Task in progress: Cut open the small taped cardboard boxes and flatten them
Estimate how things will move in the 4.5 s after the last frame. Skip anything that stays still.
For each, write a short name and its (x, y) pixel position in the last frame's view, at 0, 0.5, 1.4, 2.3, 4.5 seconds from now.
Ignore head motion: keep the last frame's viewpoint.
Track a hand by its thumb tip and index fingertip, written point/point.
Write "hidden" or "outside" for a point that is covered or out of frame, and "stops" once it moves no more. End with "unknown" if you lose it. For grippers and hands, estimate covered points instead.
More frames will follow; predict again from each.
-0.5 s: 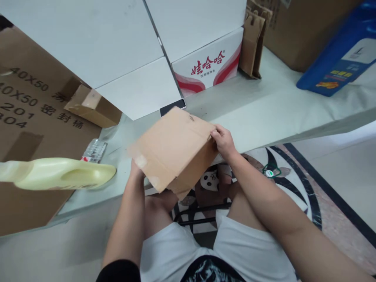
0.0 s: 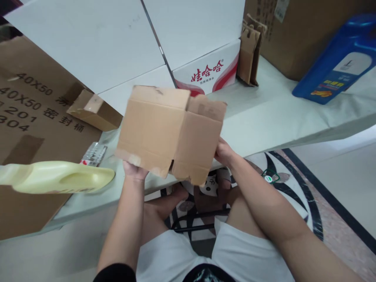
small brown cardboard box: (172, 133) (169, 133) hidden (266, 52) (266, 52)
left hand: (126, 146)/(140, 140) (126, 148)/(136, 142) (140, 144)/(147, 142) (138, 144)/(145, 143) unknown
right hand: (202, 138)/(202, 143) (209, 135)/(196, 145) unknown

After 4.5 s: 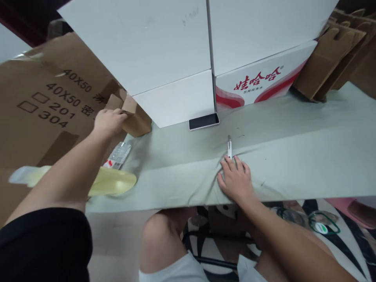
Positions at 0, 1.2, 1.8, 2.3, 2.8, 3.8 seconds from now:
small brown cardboard box: hidden (274, 235) (268, 211) (249, 208) (233, 205) (245, 210)
right hand: (221, 171)/(221, 161) (246, 204)/(239, 179) (252, 194)/(253, 174) (237, 177)/(223, 170) (249, 185)/(231, 169) (238, 165)/(236, 159)

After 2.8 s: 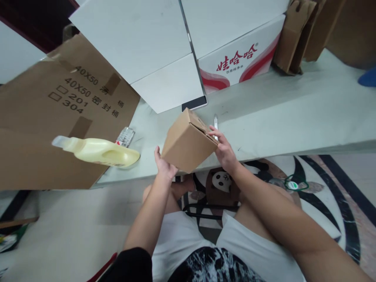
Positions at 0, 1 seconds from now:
small brown cardboard box: (188, 142) (201, 147)
left hand: (162, 145)/(175, 144) (184, 140)/(185, 129)
right hand: (215, 142)/(205, 135) (218, 137)/(218, 134)

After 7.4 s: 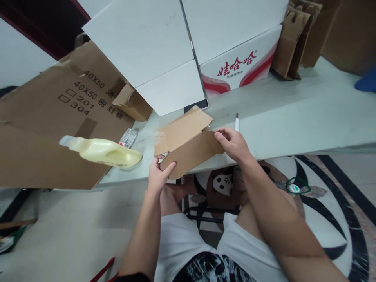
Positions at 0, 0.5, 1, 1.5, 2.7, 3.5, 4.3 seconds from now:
small brown cardboard box: (187, 143) (199, 154) (188, 151) (177, 117) (291, 54) stops
small brown cardboard box: (133, 103) (133, 103) (133, 103) (133, 103) (133, 103) (133, 103) (136, 120)
left hand: (176, 163)/(165, 160) (168, 159)/(167, 160) (174, 154)/(168, 152) (168, 136)/(173, 134) (175, 122)/(184, 126) (142, 136)/(148, 138) (129, 148)/(133, 149)
right hand: (214, 133)/(214, 136) (216, 145)/(222, 141) (211, 149)/(212, 140) (206, 140)/(205, 142) (315, 36)/(324, 36) (166, 119)/(167, 118) (134, 117)/(135, 111)

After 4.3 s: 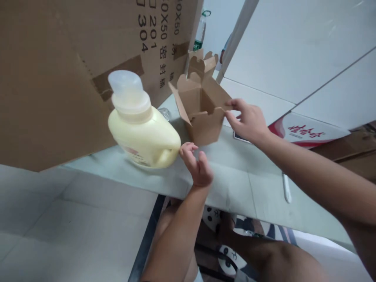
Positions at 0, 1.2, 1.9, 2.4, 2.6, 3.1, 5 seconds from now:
small brown cardboard box: (201, 110) (262, 169) (290, 168) (296, 173) (299, 175) (292, 170) (263, 153)
white utility knife: (287, 187) (287, 187) (287, 187) (289, 180) (283, 182) (360, 214) (279, 182)
left hand: (202, 150)/(200, 153) (241, 144)/(240, 141) (251, 164)/(238, 160) unknown
right hand: (227, 113)/(226, 106) (305, 186)/(281, 178) (303, 196)/(291, 178) (291, 188)/(291, 180) (288, 191)/(285, 179) (350, 226)/(356, 221) (269, 195)/(267, 185)

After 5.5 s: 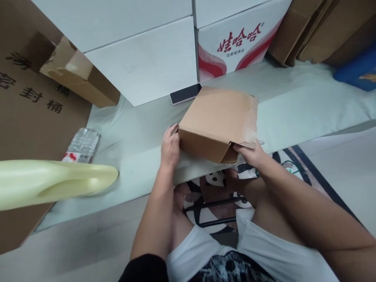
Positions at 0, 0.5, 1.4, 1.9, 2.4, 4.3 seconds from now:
small brown cardboard box: (219, 124) (203, 116) (201, 115) (195, 124) hidden outside
left hand: (177, 132)/(181, 128) (190, 142)/(179, 130) (190, 143)/(177, 132) (169, 135)/(157, 126) unknown
right hand: (228, 144)/(221, 134) (220, 140)/(228, 136) (235, 119)/(232, 114) (240, 121)/(232, 116) (240, 120)/(237, 113) unknown

